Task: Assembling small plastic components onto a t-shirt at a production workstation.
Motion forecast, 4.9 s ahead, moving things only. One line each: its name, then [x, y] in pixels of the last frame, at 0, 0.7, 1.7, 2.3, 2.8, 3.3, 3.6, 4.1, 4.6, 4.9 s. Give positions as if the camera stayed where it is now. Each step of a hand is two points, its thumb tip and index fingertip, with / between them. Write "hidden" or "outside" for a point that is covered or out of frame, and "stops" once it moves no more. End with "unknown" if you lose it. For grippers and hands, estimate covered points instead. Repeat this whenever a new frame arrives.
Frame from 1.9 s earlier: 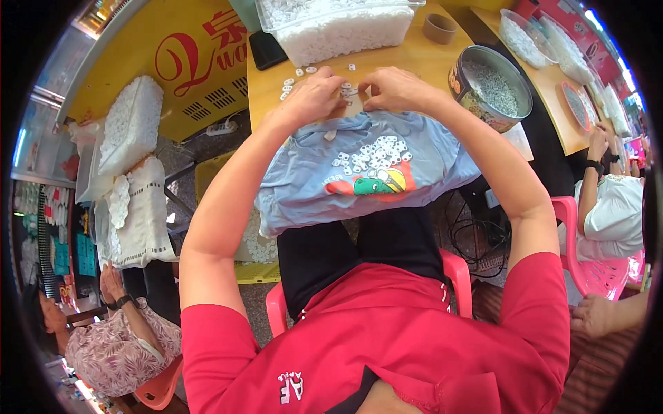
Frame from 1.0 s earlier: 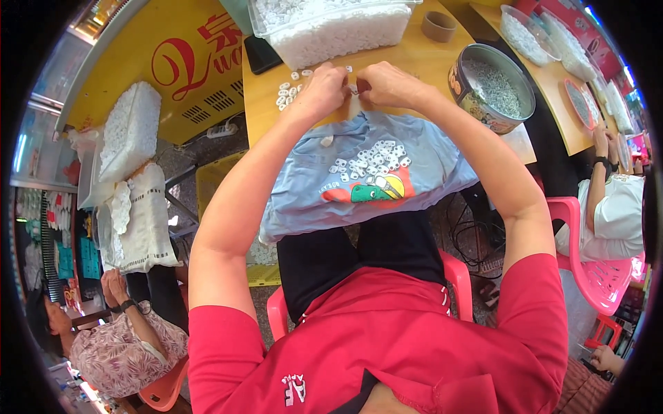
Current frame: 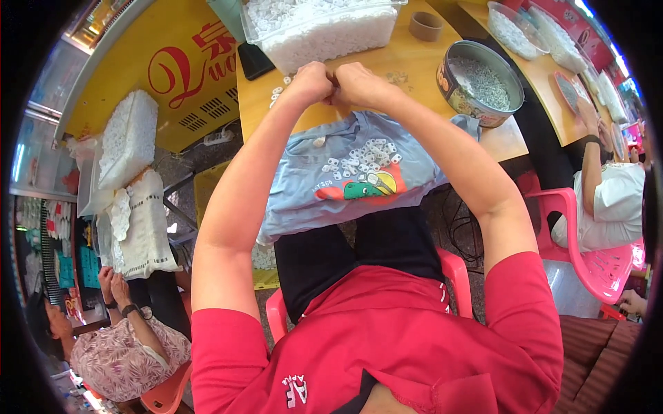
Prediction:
left hand: [329, 91]/[327, 91] [314, 81]/[314, 81] [336, 88]/[341, 75] [330, 84]/[331, 82] [347, 90]/[345, 87] [385, 150]/[389, 141] [299, 132]/[298, 123] [283, 129]/[277, 123] [287, 105]/[271, 92] [290, 98]/[279, 86]
right hand: [336, 101]/[337, 91] [335, 85]/[336, 84] [388, 145]/[381, 142] [398, 131]/[392, 129] [390, 114]/[391, 109] [384, 112]/[387, 102] [376, 114]/[376, 103] [358, 96]/[359, 84] [311, 108]/[300, 78] [304, 104]/[302, 86]

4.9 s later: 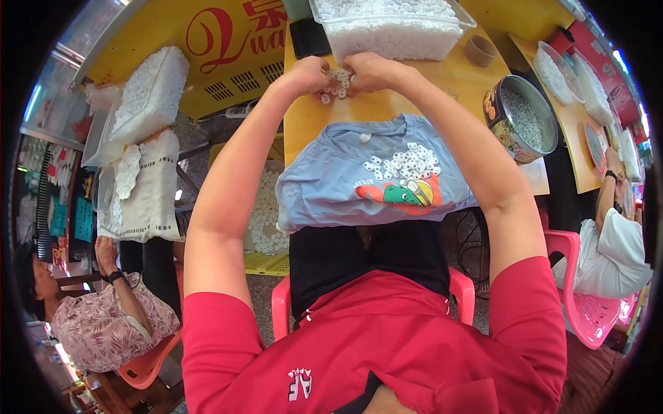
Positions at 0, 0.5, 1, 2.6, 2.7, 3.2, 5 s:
bunch of small white plastic pieces: [337, 84] [342, 88] [347, 90] [356, 141] [356, 144] [358, 150] [358, 150]
left hand: [337, 88]/[326, 73] [343, 90]/[340, 79] [349, 85]/[347, 81] [350, 103]/[347, 96] [349, 103]/[347, 97] [349, 107]/[346, 96] [336, 105]/[341, 103]
right hand: [351, 97]/[351, 79] [348, 88]/[354, 83] [345, 89]/[346, 88] [353, 113]/[356, 102] [353, 113]/[356, 102] [351, 105]/[357, 96] [389, 128]/[378, 125]

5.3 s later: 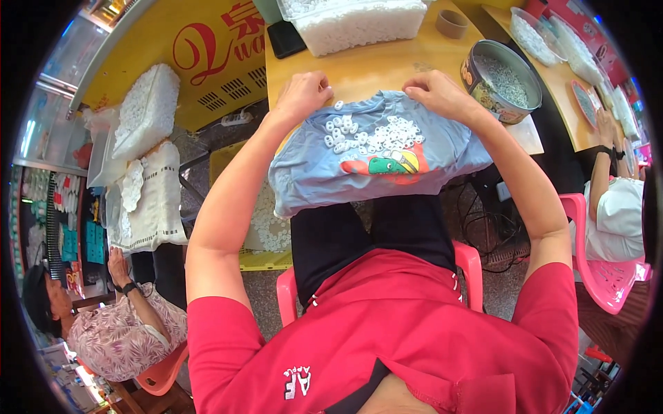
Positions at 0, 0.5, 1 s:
left hand: [328, 89]/[322, 87] [346, 101]/[343, 98] [342, 101]/[340, 96]
right hand: [409, 91]/[407, 90] [404, 97]/[407, 91] [393, 98]/[400, 91]

